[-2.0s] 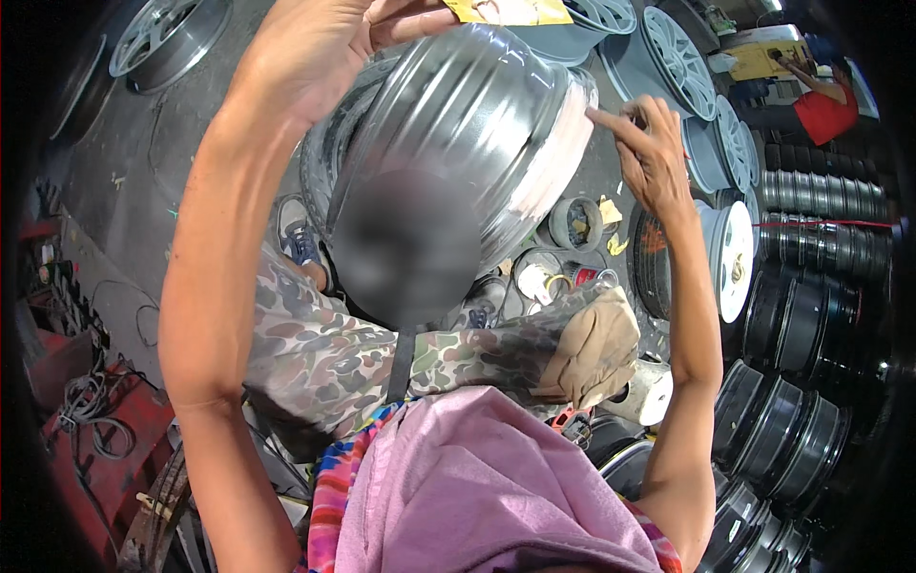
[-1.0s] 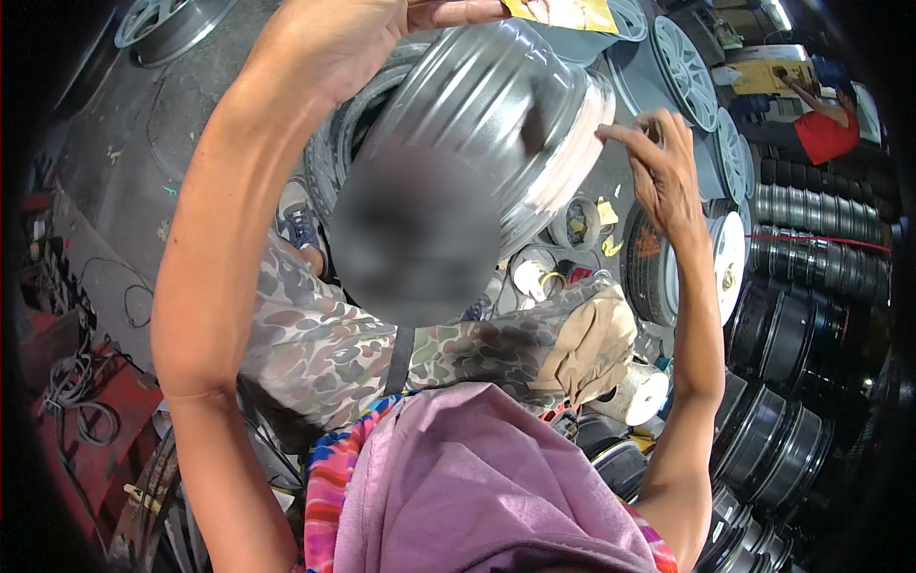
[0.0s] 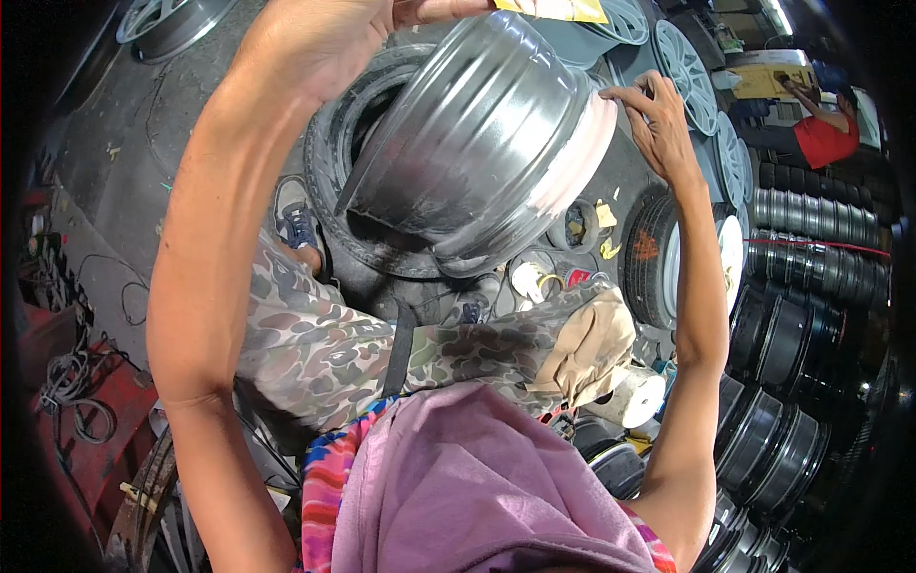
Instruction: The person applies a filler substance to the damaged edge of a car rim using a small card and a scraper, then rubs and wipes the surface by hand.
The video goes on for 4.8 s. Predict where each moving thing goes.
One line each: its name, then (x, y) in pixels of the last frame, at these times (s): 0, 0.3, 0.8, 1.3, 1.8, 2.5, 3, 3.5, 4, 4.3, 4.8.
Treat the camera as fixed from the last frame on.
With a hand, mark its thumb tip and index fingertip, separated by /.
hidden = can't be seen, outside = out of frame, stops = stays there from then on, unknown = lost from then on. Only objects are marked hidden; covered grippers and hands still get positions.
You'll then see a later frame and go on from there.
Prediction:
yellow filler mixing card with scraper: (551, 9) (552, 10) (549, 15) (533, 12) (547, 22) outside (611, 33) (636, 46) outside outside (636, 16)
left hand: outside outside outside outside outside outside (569, 16)/(563, 21) (597, 37)/(592, 43) outside outside outside
right hand: (631, 111)/(610, 94) (619, 147)/(598, 126) (574, 240)/(541, 215) (630, 125)/(612, 99) (609, 192)/(592, 158) (594, 228)/(620, 190) (659, 203)/(670, 153) (650, 174)/(635, 109) (657, 121)/(634, 104) (620, 94)/(606, 88) (618, 97)/(604, 88)

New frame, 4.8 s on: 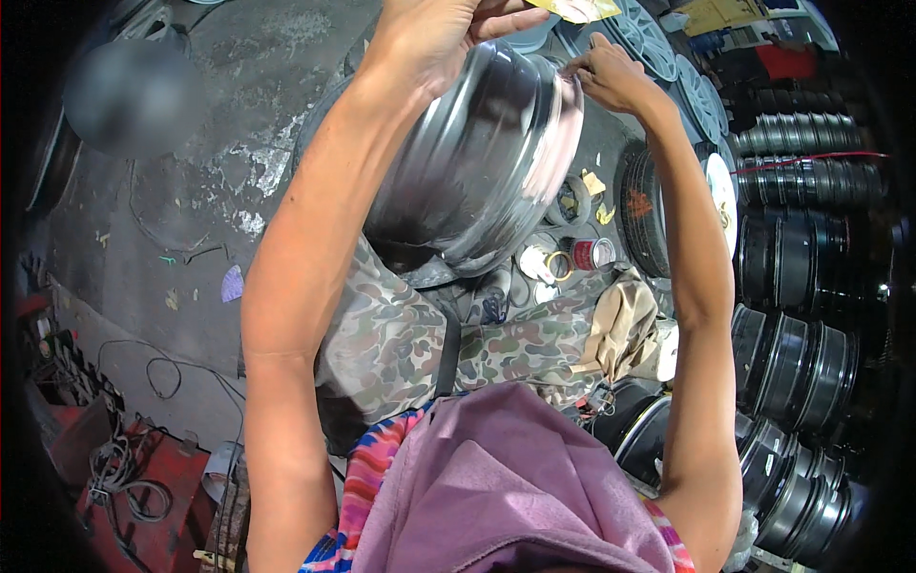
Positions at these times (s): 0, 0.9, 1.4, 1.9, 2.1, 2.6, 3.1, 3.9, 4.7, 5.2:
yellow filler mixing card with scraper: (577, 7) hidden hidden hidden hidden hidden (588, 60) (565, 47) stops
left hand: outside outside outside outside outside outside (540, 45)/(540, 48) (501, 13)/(504, 18) stops
right hand: (577, 74)/(563, 69) (562, 181)/(556, 156) (553, 222)/(543, 192) (579, 125)/(565, 104) (568, 159)/(556, 134) (540, 235)/(526, 197) (633, 167)/(624, 118) (567, 180)/(556, 151) (539, 226)/(535, 188) (543, 234)/(535, 194)

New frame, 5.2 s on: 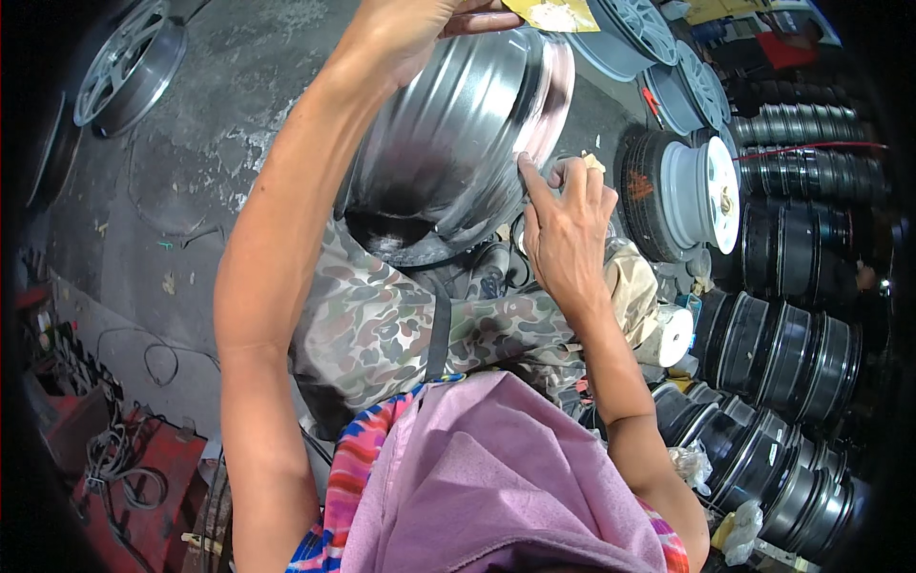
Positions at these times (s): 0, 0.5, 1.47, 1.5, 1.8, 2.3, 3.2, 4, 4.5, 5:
silver car rim with pink filler on its edge: (458, 140) (458, 140) (458, 140) (458, 140) (458, 140) (458, 140) (455, 116) (442, 115) (460, 108) (450, 121)
yellow filler mixing card with scraper: (552, 13) outside outside outside outside outside (279, 67) (191, 74) (183, 75) (264, 21)
left hand: outside outside outside outside outside outside (244, 80)/(260, 61) (158, 118)/(174, 95) (159, 121)/(172, 94) (236, 49)/(249, 31)
right hand: (537, 204)/(527, 161) (564, 106)/(564, 85) (598, 107)/(571, 85) (599, 100)/(573, 79) (597, 53)/(572, 40) (585, 177)/(552, 150) (445, 19)/outside (450, 74)/(449, 24) (543, 22)/(562, 15) (547, 53)/(586, 39)

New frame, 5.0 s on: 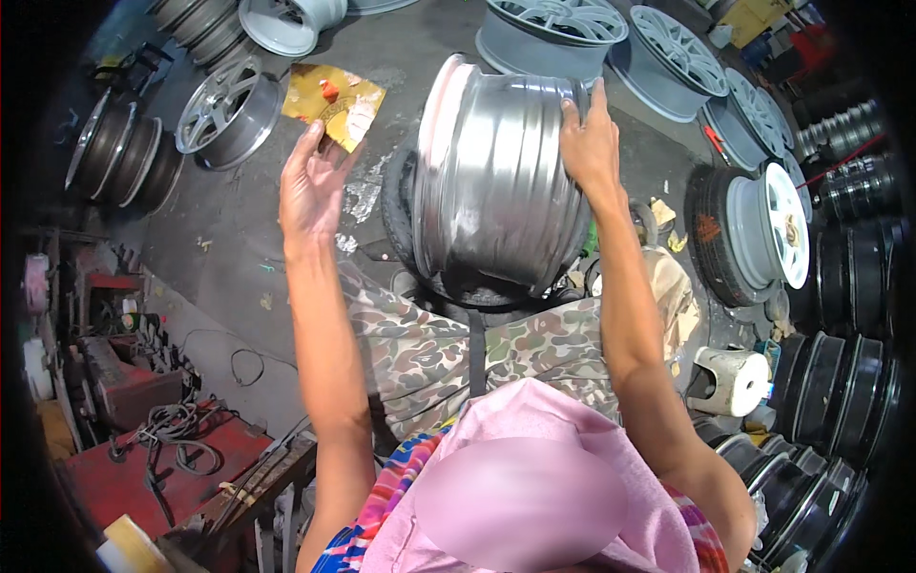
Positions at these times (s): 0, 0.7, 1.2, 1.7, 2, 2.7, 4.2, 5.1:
yellow filler mixing card with scraper: (334, 103) (370, 48) (389, 60) (446, 72) (423, 70) (396, 77) (383, 64) (430, 68)
left hand: (315, 126)/(325, 109) (333, 40)/(349, 31) (349, 67)/(353, 60) (417, 77)/(418, 75) (386, 69)/(388, 69) (341, 68)/(345, 73) (360, 73)/(357, 73) (408, 76)/(407, 77)
right hand: (571, 106)/(606, 85) (581, 97)/(611, 75) (527, 162)/(506, 138) (512, 131)/(474, 100) (511, 136)/(484, 118) (499, 187)/(471, 161) (497, 144)/(468, 118) (499, 112)/(458, 98)

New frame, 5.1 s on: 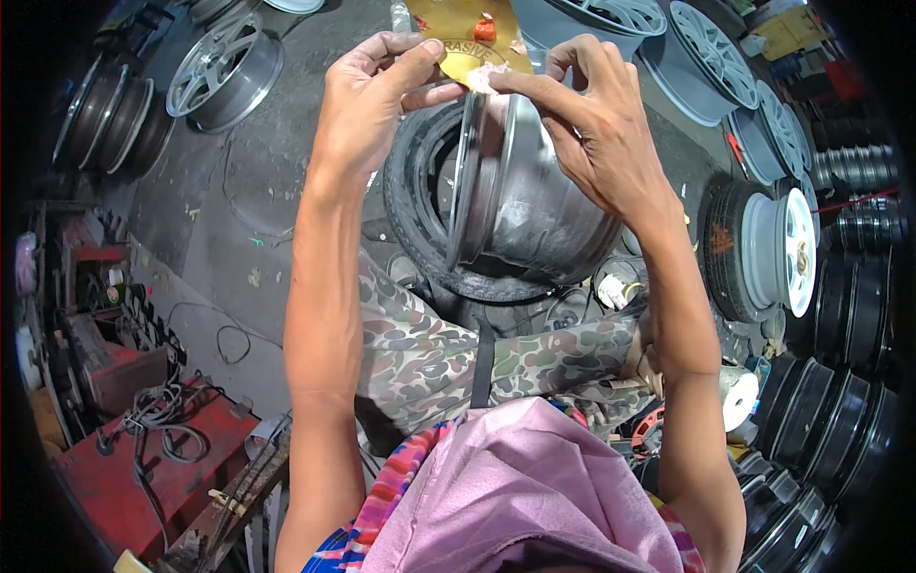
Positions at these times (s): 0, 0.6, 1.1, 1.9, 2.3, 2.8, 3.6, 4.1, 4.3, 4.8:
yellow filler mixing card with scraper: (469, 37) (387, 30) (400, 33) (468, 42) (425, 32) (401, 28) (410, 30) (450, 35) (467, 39) (385, 28)
left hand: (441, 45)/(438, 45) (351, 31)/(346, 33) (365, 32)/(362, 32) (437, 44)/(437, 43) (391, 40)/(392, 42) (371, 35)/(365, 35) (377, 35)/(370, 36) (420, 39)/(416, 39) (437, 44)/(436, 42) (357, 43)/(354, 42)
right hand: (549, 104)/(502, 80) (543, 134)/(506, 101) (544, 125)/(507, 98) (526, 109)/(480, 77) (555, 107)/(521, 79) (546, 140)/(510, 112) (554, 109)/(515, 86) (566, 124)/(527, 86) (551, 100)/(496, 72) (573, 94)/(531, 70)

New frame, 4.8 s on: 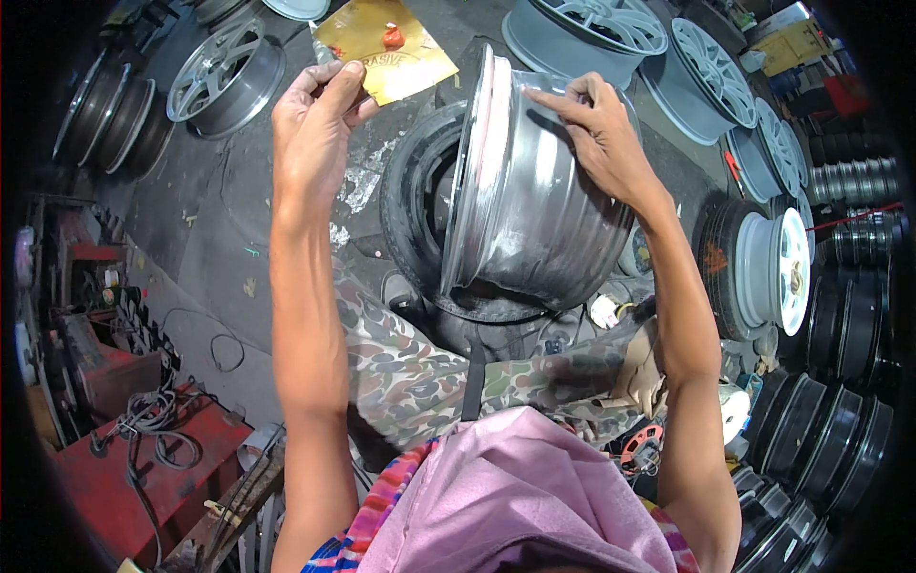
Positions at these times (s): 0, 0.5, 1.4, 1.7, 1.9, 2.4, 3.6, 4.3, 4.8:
yellow filler mixing card with scraper: (385, 49) (388, 49) (389, 52) (395, 49) (394, 52) (423, 52) (393, 46) (397, 50) (399, 51)
left hand: (356, 64)/(353, 62) (359, 60)/(356, 62) (361, 62)/(357, 62) (365, 58)/(362, 61) (366, 59)/(362, 62) (395, 60)/(390, 62) (369, 60)/(362, 60) stops
right hand: (571, 120)/(530, 95) (560, 147)/(511, 128) (559, 94)/(519, 78) (553, 72)/(517, 60) (552, 79)/(517, 66) (563, 153)/(524, 130) (554, 127)/(510, 101) (558, 92)/(516, 77) (551, 91)/(511, 76)

